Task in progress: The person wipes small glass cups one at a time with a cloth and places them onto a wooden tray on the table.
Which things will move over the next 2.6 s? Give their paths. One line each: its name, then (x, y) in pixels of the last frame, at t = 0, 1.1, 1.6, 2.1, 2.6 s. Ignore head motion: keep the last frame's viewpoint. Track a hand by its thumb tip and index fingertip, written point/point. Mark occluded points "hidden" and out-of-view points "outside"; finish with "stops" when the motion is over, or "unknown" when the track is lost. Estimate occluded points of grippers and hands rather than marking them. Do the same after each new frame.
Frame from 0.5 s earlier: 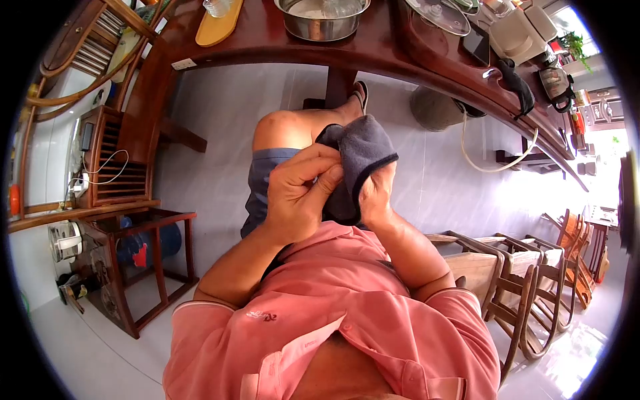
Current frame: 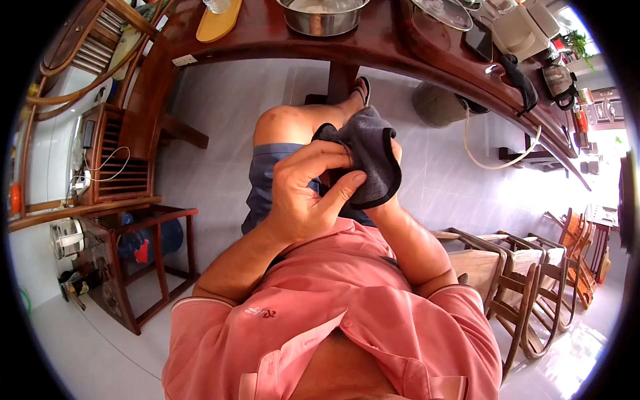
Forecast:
small clear glass cup: hidden (332, 152) (319, 140) (313, 140) (311, 147)
dark gray and purple cloth: (367, 155) (361, 158) (354, 160) (336, 159) (337, 173)
left hand: (356, 174)/(354, 163) (299, 143)/(317, 147) (300, 133)/(314, 116) (307, 139)/(313, 119) (314, 162)/(316, 127)
right hand: (339, 149)/(339, 139) (321, 164)/(333, 130) (320, 161)/(320, 147) (324, 169)/(313, 160) (338, 168)/(320, 146)

